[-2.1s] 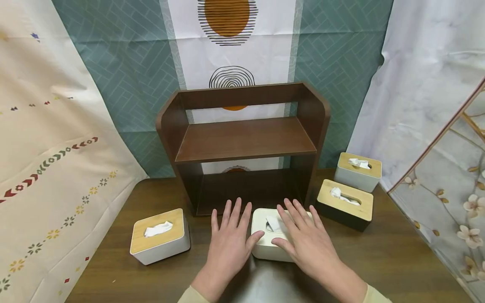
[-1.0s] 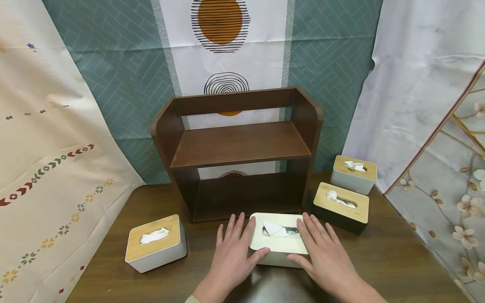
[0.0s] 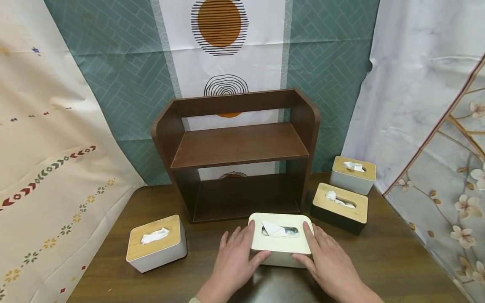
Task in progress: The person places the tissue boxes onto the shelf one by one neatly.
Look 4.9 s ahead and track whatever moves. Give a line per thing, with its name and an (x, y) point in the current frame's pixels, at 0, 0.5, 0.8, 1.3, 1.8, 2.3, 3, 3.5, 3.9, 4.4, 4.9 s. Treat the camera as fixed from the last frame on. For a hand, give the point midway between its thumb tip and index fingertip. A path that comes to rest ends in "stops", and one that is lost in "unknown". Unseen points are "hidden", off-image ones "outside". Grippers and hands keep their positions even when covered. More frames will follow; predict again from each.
cream plastic tissue box: (280, 238) (278, 235) (274, 226) (269, 212) (266, 203) (265, 195) stops
left hand: (259, 237) (257, 234) (253, 227) (249, 213) (249, 203) (249, 196) (249, 192) (249, 193) (248, 193) (246, 193) (233, 204)
right hand: (297, 241) (294, 236) (290, 227) (284, 211) (281, 199) (279, 191) (277, 188) (278, 189) (277, 190) (273, 192) (253, 204)

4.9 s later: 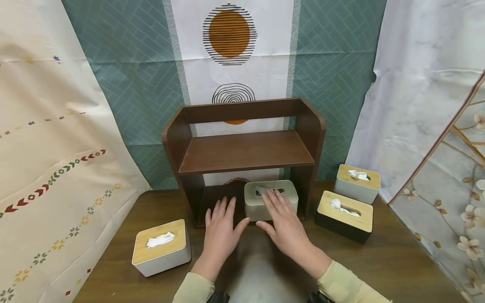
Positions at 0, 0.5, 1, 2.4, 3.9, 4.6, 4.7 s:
light gray tissue box with wooden lid: (161, 247) (161, 247) (161, 247) (161, 247) (173, 242) (198, 234) (201, 233)
left hand: (239, 209) (210, 220) (175, 231) (137, 252) (153, 247) (178, 238) (180, 237)
right hand: (258, 210) (228, 227) (201, 240) (172, 257) (181, 251) (205, 245) (208, 244)

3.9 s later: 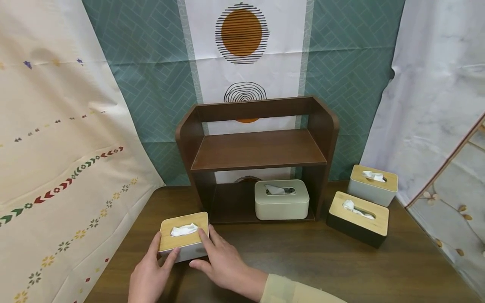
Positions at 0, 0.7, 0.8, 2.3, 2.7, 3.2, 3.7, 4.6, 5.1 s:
light gray tissue box with wooden lid: (185, 237) (208, 230) (211, 230) (231, 209) (230, 207) (230, 206) (230, 203) stops
left hand: (165, 241) (189, 233) (191, 232) (215, 210) (216, 208) (217, 215) (217, 212) (218, 214) (222, 218)
right hand: (192, 246) (215, 241) (218, 240) (240, 217) (237, 214) (238, 220) (240, 212) (241, 215) (246, 221)

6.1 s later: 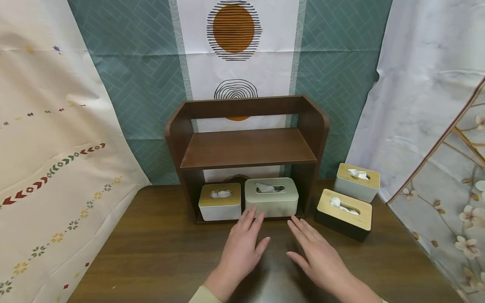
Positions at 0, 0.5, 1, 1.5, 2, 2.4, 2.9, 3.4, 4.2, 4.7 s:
left hand: (265, 225) (287, 223) (305, 220) (324, 219) (334, 219) (334, 217) (333, 219) stops
right hand: (286, 238) (314, 239) (343, 233) (354, 228) (357, 230) (356, 231) (357, 234) (361, 231) (363, 229) (367, 229)

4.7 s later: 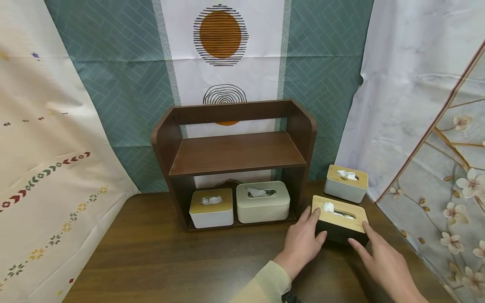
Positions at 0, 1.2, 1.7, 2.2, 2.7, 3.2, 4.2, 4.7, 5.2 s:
black tissue box with wooden lid: (339, 220) (333, 218) (318, 210) (299, 190) (276, 163) (264, 147) (260, 146) stops
left hand: (321, 220) (311, 224) (294, 218) (275, 201) (253, 175) (243, 156) (240, 153) stops
right hand: (357, 229) (357, 230) (342, 221) (324, 202) (299, 172) (284, 151) (277, 150) stops

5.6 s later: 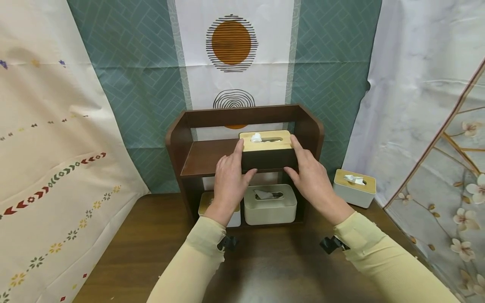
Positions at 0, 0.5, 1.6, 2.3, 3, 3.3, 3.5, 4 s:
left hand: (247, 155) (247, 155) (291, 207) (329, 222) (344, 207) (348, 203) (347, 201) (341, 195)
right hand: (287, 152) (289, 152) (308, 206) (341, 225) (360, 221) (365, 213) (366, 209) (365, 203)

